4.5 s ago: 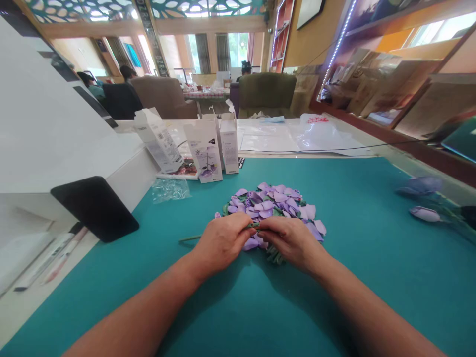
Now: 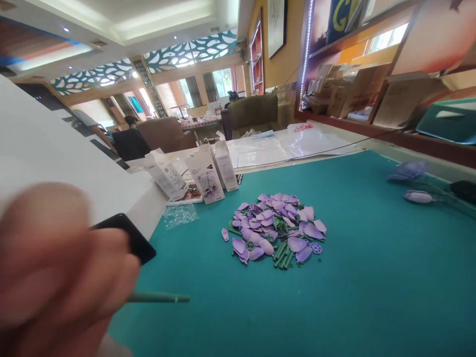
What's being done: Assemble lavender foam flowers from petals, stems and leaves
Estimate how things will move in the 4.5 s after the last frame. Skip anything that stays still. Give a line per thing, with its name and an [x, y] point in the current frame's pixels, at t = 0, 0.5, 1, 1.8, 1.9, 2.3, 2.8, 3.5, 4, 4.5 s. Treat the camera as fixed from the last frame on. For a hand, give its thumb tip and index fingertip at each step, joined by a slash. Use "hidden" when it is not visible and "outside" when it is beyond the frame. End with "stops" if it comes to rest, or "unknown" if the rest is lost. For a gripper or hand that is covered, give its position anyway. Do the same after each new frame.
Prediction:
long green plastic stem: hidden [250, 219] [212, 245] [213, 243] [213, 242] [214, 237] [213, 237] [210, 247] [208, 259] [211, 260]

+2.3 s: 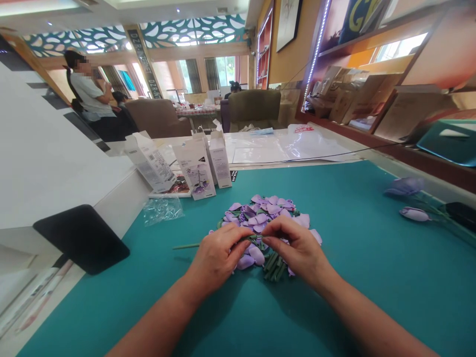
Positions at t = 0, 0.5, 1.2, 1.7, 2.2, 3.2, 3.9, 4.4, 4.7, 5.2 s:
long green plastic stem: [198, 245] [197, 245] [191, 256] [187, 271] [190, 273] [233, 226] hidden hidden hidden [170, 284]
left hand: [248, 241]/[256, 237] [250, 242]/[256, 240] [245, 246]/[253, 230] [251, 246]/[257, 247] [253, 247]/[259, 252] [235, 230]/[237, 231] [231, 224]/[233, 219] [239, 230]/[241, 225] [243, 236]/[247, 232] [249, 241]/[252, 240]
right hand: [265, 237]/[264, 239] [265, 239]/[264, 246] [265, 235]/[263, 238] [259, 240]/[256, 244] [259, 242]/[257, 246] [296, 229]/[289, 232] [294, 259]/[285, 259] [304, 237]/[294, 240] [304, 242]/[294, 244] [303, 228]/[291, 229]

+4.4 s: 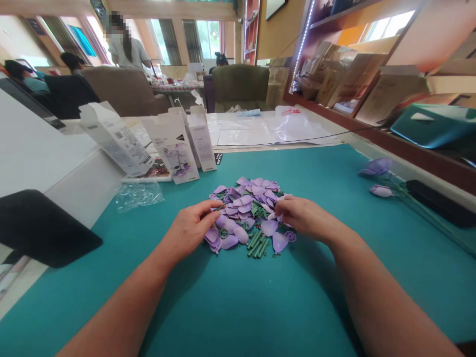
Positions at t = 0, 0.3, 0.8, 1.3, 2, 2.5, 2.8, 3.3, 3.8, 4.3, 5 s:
long green plastic stem: hidden hidden [147, 270] [147, 267] [156, 256] [158, 251] [161, 249] [162, 249] [162, 249] [163, 250] [154, 258]
left hand: [221, 212]/[225, 208] [225, 218]/[231, 213] [232, 222]/[236, 222] [231, 221]/[234, 221] [228, 220]/[233, 222] stops
right hand: [286, 216]/[277, 220] [286, 220]/[277, 223] [285, 208]/[274, 209] [279, 209]/[268, 212] [288, 213]/[269, 213] [287, 199]/[270, 200] [287, 217]/[268, 214] [286, 199]/[270, 198] [289, 211]/[273, 210] [269, 186]/[268, 191] [270, 183]/[269, 187]

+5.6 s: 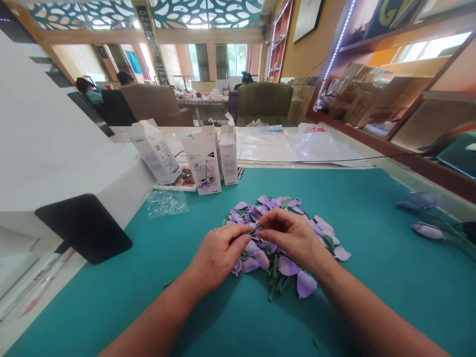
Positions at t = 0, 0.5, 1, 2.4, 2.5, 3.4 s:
long green plastic stem: [168, 285] [180, 275] [181, 271] hidden hidden [174, 281]
small green connector piece: [257, 229] [252, 234] [249, 235] hidden hidden hidden
left hand: [249, 236]/[257, 232] [251, 237]/[254, 244] [250, 238]/[255, 242] [254, 236]/[247, 243] [255, 237]/[249, 244] [258, 247]/[254, 254]
right hand: [257, 235]/[259, 228] [254, 239]/[252, 233] [252, 240]/[248, 234] [277, 215]/[273, 216] [291, 206]/[286, 208] [298, 212]/[292, 214]

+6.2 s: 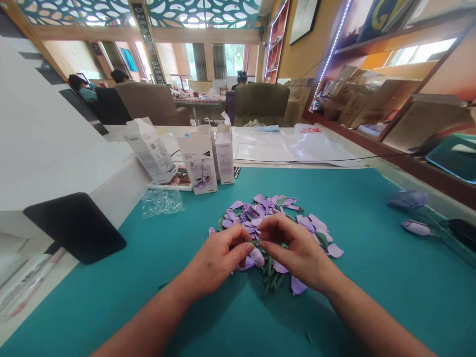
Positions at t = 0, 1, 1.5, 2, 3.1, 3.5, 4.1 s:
long green plastic stem: [164, 286] [200, 271] [182, 260] [181, 257] [182, 256] [184, 258] [187, 261]
left hand: [253, 244]/[251, 252] [264, 262]/[263, 263] [244, 236]/[245, 238] [240, 231]/[239, 234] [240, 232]/[240, 234] [244, 236]/[243, 241] [247, 241]/[248, 243]
right hand: [262, 245]/[259, 235] [262, 256]/[262, 246] [277, 216]/[268, 216] [275, 228]/[264, 231] [272, 229]/[270, 231] [273, 229]/[270, 233] [255, 237]/[257, 238]

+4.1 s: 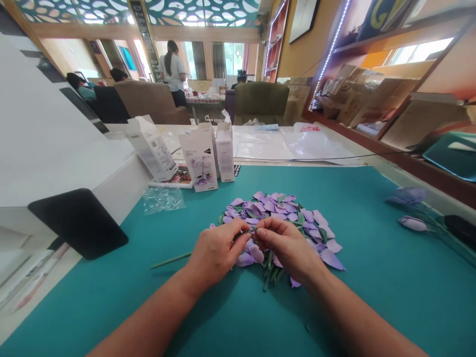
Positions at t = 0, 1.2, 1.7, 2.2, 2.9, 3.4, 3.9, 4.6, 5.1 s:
long green plastic stem: [189, 255] [186, 262] [183, 266] [184, 264] [184, 261] [180, 260] [180, 259] [175, 259] [172, 259]
left hand: [247, 235]/[249, 238] [249, 236]/[253, 235] [251, 235]/[254, 240] [250, 233]/[250, 237] [251, 232]/[247, 235] [245, 227]/[243, 232] [245, 228]/[245, 233] [240, 224]/[240, 227] [238, 220]/[237, 225]
right hand: [256, 231]/[257, 232] [250, 236]/[256, 241] [251, 236]/[257, 243] [251, 236]/[256, 240] [292, 213]/[290, 214] [283, 231]/[278, 234] [280, 237]/[279, 242] [273, 244]/[270, 245] [264, 224]/[255, 227]

